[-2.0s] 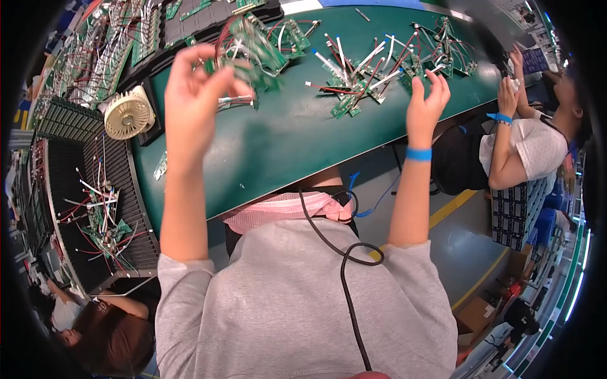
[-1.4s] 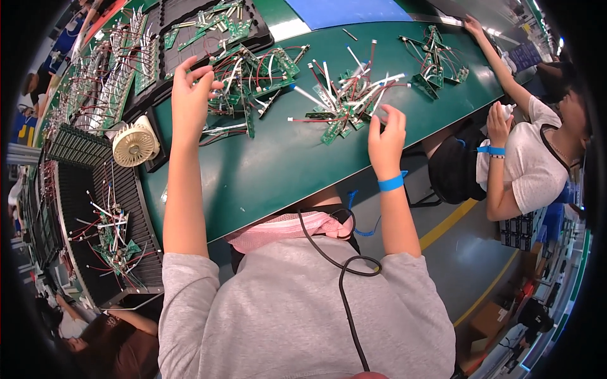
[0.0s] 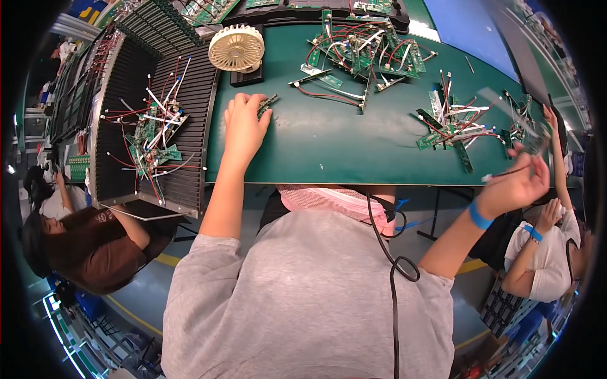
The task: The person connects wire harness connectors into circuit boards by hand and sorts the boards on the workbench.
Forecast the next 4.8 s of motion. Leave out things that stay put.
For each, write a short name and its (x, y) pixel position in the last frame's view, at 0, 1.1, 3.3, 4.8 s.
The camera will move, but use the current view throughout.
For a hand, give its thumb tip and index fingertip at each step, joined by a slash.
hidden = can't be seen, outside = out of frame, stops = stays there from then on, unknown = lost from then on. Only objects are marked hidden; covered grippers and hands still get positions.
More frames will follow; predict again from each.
green circuit board with wire harness: (534, 144) (350, 139) (365, 150) (373, 167)
narrow green circuit board strip: (267, 103) (259, 100) (353, 132) (342, 155)
left hand: (268, 112)/(261, 96) (269, 98)/(263, 94) (341, 159)/(354, 128) (349, 163)/(347, 147)
right hand: (525, 154)/(537, 159) (364, 114)/(357, 100) (367, 138)/(369, 142) (399, 131)/(404, 124)

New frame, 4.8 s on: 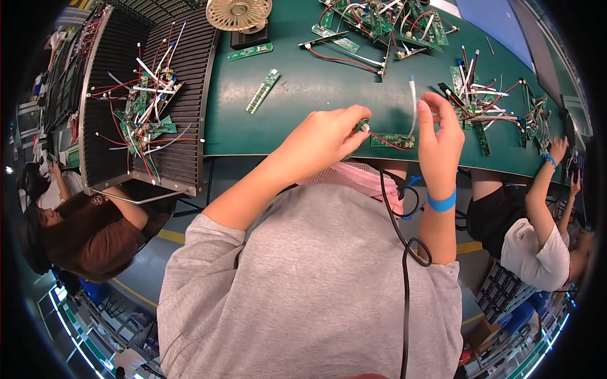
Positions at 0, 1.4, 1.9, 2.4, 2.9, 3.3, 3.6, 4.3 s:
green circuit board with wire harness: (393, 141) (389, 158) stops
left hand: (366, 135)/(365, 117) (353, 109)/(353, 103) (356, 113)/(355, 105) (355, 115)/(354, 107) (354, 112)/(352, 105) (354, 114)/(352, 106) (354, 115)/(352, 107) (366, 121)/(366, 109)
right hand: (422, 104)/(427, 97) (377, 130)/(375, 137) (378, 132)/(375, 137) (377, 133)/(376, 140) (377, 132)/(376, 141) (376, 132)/(375, 139) (375, 131)/(374, 138) (378, 127)/(380, 124)

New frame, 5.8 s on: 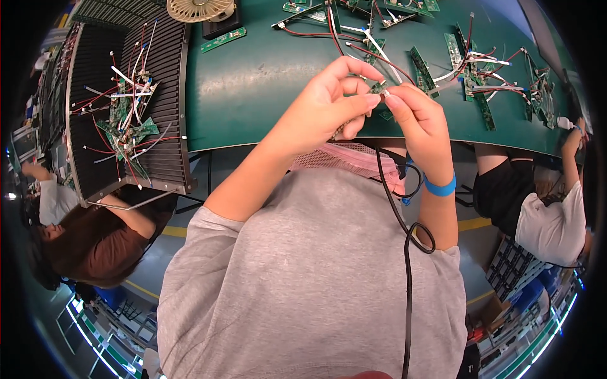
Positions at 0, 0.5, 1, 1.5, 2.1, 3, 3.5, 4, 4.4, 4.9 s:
narrow green circuit board strip: (370, 97) (384, 98) (384, 110) (369, 134) (383, 113) (393, 143) (375, 101) (384, 104) stops
green circuit board with wire harness: (387, 110) (389, 114) (393, 118) (416, 102) (418, 101) (422, 148) (390, 136) (395, 142) (397, 147) (394, 148)
left hand: (373, 93)/(380, 79) (375, 96)/(388, 85) (371, 120)/(382, 91) (374, 121)/(379, 99) (388, 92)/(390, 73) (394, 143)/(406, 116) (372, 110)/(381, 86) (373, 93)/(364, 77) (369, 97)/(367, 81) (369, 98)/(367, 85)
right hand: (387, 100)/(381, 95) (398, 103)/(393, 111) (388, 112)/(391, 120) (390, 117)/(393, 115) (470, 100)/(466, 89) (427, 122)/(414, 100) (428, 116)/(409, 105) (409, 118)/(404, 127) stops

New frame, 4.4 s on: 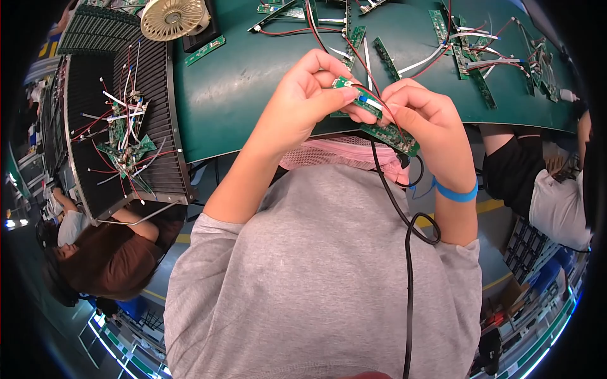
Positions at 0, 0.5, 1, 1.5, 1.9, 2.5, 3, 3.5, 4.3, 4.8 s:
narrow green circuit board strip: (359, 99) (360, 100) (360, 103) (358, 94) (362, 56) hidden hidden hidden hidden hidden
green circuit board with wire harness: (391, 137) (388, 139) (389, 140) (387, 134) (397, 105) outside outside outside stops
left hand: (350, 90)/(347, 74) (349, 91)/(346, 77) (353, 95)/(346, 81) (358, 97)/(347, 78) (373, 65)/(358, 40) outside outside outside outside outside
right hand: (391, 110)/(384, 117) (393, 110)/(386, 119) (390, 115)/(384, 122) (382, 111)/(387, 116) (399, 80)/(401, 81) (462, 105)/(461, 94) (453, 108)/(453, 99) (445, 113)/(443, 108) (446, 120)/(441, 115) (445, 117)/(442, 113)

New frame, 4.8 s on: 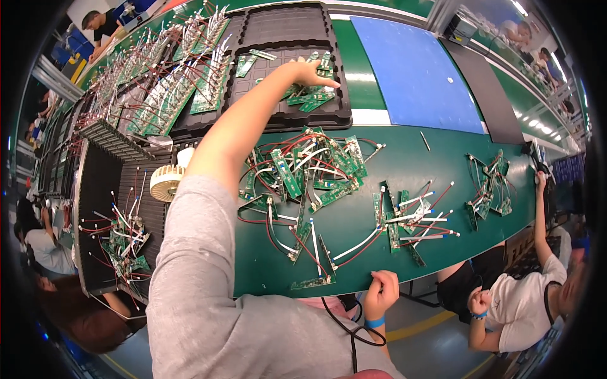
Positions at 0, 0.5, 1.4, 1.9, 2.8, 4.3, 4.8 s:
bunch of narrow green circuit boards: (313, 91) (303, 87) (311, 80) (313, 80) (318, 77) (223, 234) (199, 231)
left hand: (335, 89)/(317, 61) (313, 98)/(309, 67) (302, 91)/(304, 68) (306, 92)/(306, 68) (314, 92)/(317, 76) (223, 231)/(217, 204) (198, 238)/(192, 218)
right hand: (379, 276)/(375, 274) (365, 274)/(366, 271) (365, 274)/(365, 271) (363, 273)/(365, 270) (365, 274)/(365, 271) (374, 269)/(373, 266) (376, 266)/(373, 262)

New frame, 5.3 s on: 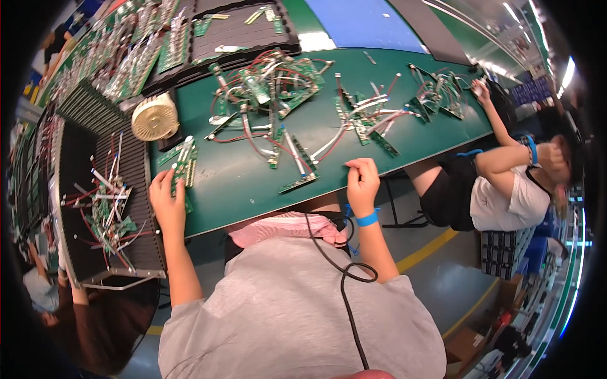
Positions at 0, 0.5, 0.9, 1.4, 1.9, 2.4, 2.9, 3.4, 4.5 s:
bunch of narrow green circuit boards: (184, 166) (180, 172) (179, 173) (177, 183) stops
narrow green circuit board strip: hidden hidden hidden hidden hidden (254, 192) (258, 197) (249, 205) (270, 171)
green circuit board with wire harness: (299, 183) (299, 183) (299, 183) (299, 183) (299, 183) (299, 183) (293, 187) (285, 195) (286, 185)
left hand: (179, 182)/(171, 171) (167, 181)/(156, 176) (159, 178)/(151, 174) (144, 178)/(138, 167) (214, 183)/(212, 168) (263, 191)/(263, 175) (267, 199)/(269, 188) (254, 198)/(259, 191) (273, 178)/(278, 159)
right hand: (356, 166)/(351, 164) (377, 156)/(374, 151) (378, 161)/(374, 156) (378, 163)/(374, 159) (375, 165)/(371, 162) (355, 164)/(351, 160) (286, 152)/(284, 141) (271, 151)/(271, 141) (283, 175)/(282, 172)

